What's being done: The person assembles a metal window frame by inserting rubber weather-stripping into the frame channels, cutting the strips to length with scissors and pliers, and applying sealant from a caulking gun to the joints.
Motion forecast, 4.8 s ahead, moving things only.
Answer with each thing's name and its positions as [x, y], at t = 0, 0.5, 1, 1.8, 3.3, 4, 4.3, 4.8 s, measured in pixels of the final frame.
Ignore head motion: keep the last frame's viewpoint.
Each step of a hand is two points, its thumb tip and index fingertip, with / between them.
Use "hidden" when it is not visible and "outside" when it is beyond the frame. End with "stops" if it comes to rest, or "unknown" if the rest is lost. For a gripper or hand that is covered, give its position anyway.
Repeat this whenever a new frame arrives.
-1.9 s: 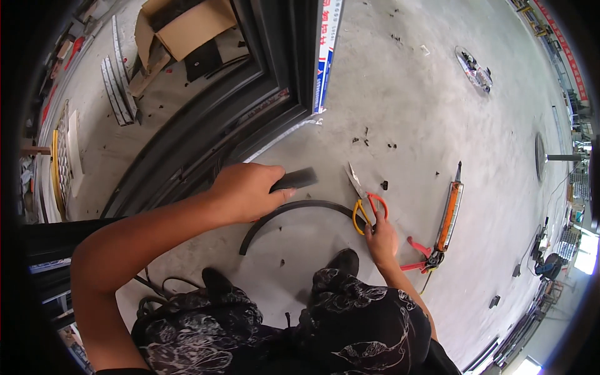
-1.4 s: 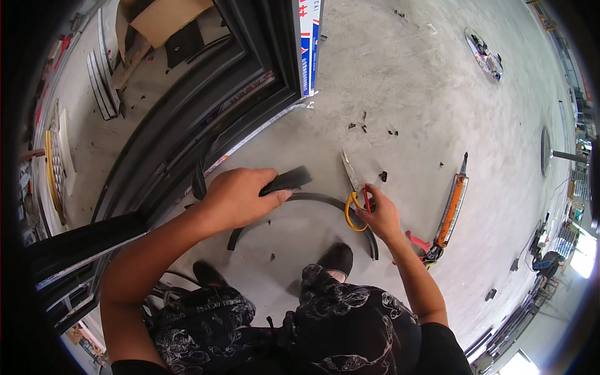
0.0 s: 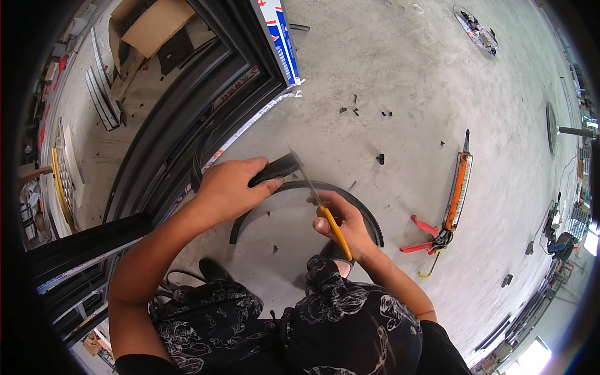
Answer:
scissors with red and yellow handles: [321, 204] [320, 201] [322, 202] [327, 191] [320, 175] [300, 177] [289, 186] [273, 184]
black rubber weather strip: [262, 173] [262, 170] [263, 170] [255, 165] [245, 167] [227, 186] [220, 192] [214, 183]
left hand: [278, 183]/[260, 178] [277, 181]/[262, 174] [276, 181]/[262, 173] [270, 177]/[259, 171] [261, 182]/[251, 170] [240, 203]/[249, 186] [230, 209]/[235, 202] [217, 198]/[232, 189]
right hand: [308, 222]/[313, 198] [306, 221]/[312, 194] [305, 214]/[315, 199] [313, 209]/[319, 189] [315, 202]/[328, 160] [303, 204]/[300, 164] [296, 208]/[295, 176] [276, 206]/[285, 179]

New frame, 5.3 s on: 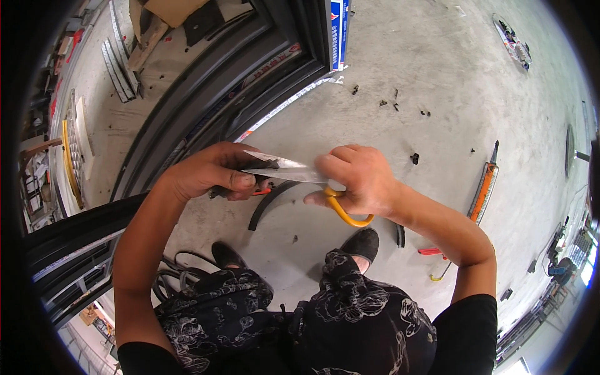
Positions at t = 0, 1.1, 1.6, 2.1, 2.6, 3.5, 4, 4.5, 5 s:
scissors with red and yellow handles: [316, 175] [365, 156] [386, 175] [295, 230] hidden hidden hidden hidden hidden
black rubber weather strip: [249, 169] [254, 164] [153, 168] [197, 164] [206, 148] [200, 152] [201, 149] [205, 151] [208, 151]
left hand: [256, 185]/[273, 174] [271, 183]/[270, 172] [118, 182]/[131, 177] [173, 181]/[188, 182] [186, 179]/[200, 180] [189, 201]/[178, 193] [188, 202]/[178, 191] [186, 207]/[178, 194] [185, 207]/[177, 195]
right hand: [314, 201]/[325, 173] [343, 166]/[361, 154] [394, 178]/[398, 167] [214, 177]/[207, 172] [185, 182]/[171, 182] [193, 180]/[184, 173] [189, 183]/[185, 174] [195, 185]/[185, 176] [194, 186]/[183, 176]

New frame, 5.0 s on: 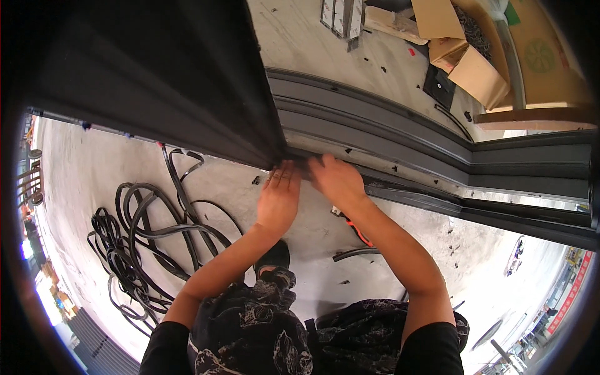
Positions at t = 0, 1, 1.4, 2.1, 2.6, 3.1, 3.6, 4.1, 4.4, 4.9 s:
left hand: [290, 187]/[294, 169] [291, 184]/[291, 176] [303, 189]/[306, 176] [291, 183]/[297, 172] [303, 186]/[309, 177] [278, 191]/[283, 180] [242, 168]/[234, 157] [240, 168]/[236, 163] [243, 182]/[236, 167] [314, 184]/[323, 166]
right hand: [317, 180]/[314, 160] [332, 181]/[326, 162] [328, 178]/[325, 159] [338, 179]/[329, 160] [335, 179]/[330, 163] [335, 176]/[338, 166] [331, 178]/[342, 175] [328, 174]/[337, 175] [335, 176]/[335, 171] [333, 182]/[335, 170]

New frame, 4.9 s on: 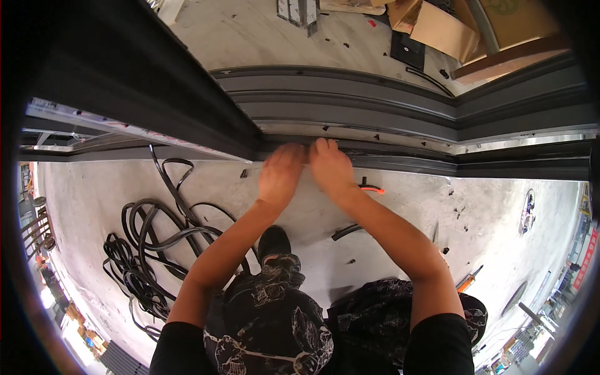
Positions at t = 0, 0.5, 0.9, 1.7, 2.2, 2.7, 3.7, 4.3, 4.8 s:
black rubber weather strip: [361, 152] [364, 151] [360, 151] [367, 152] stops
left hand: [298, 167]/[302, 148] [305, 167]/[305, 146] [309, 160]/[313, 147] [321, 159]/[327, 147] [370, 170]/[381, 153] [368, 163]/[380, 152] [357, 163]/[366, 151] stops
right hand: [317, 162]/[316, 150] [349, 168]/[344, 153] [347, 157]/[347, 153] [387, 153]/[383, 167] [391, 162]/[387, 174] [403, 153]/[396, 160] [388, 159]/[383, 166] [390, 157]/[375, 166] [370, 158]/[366, 168]

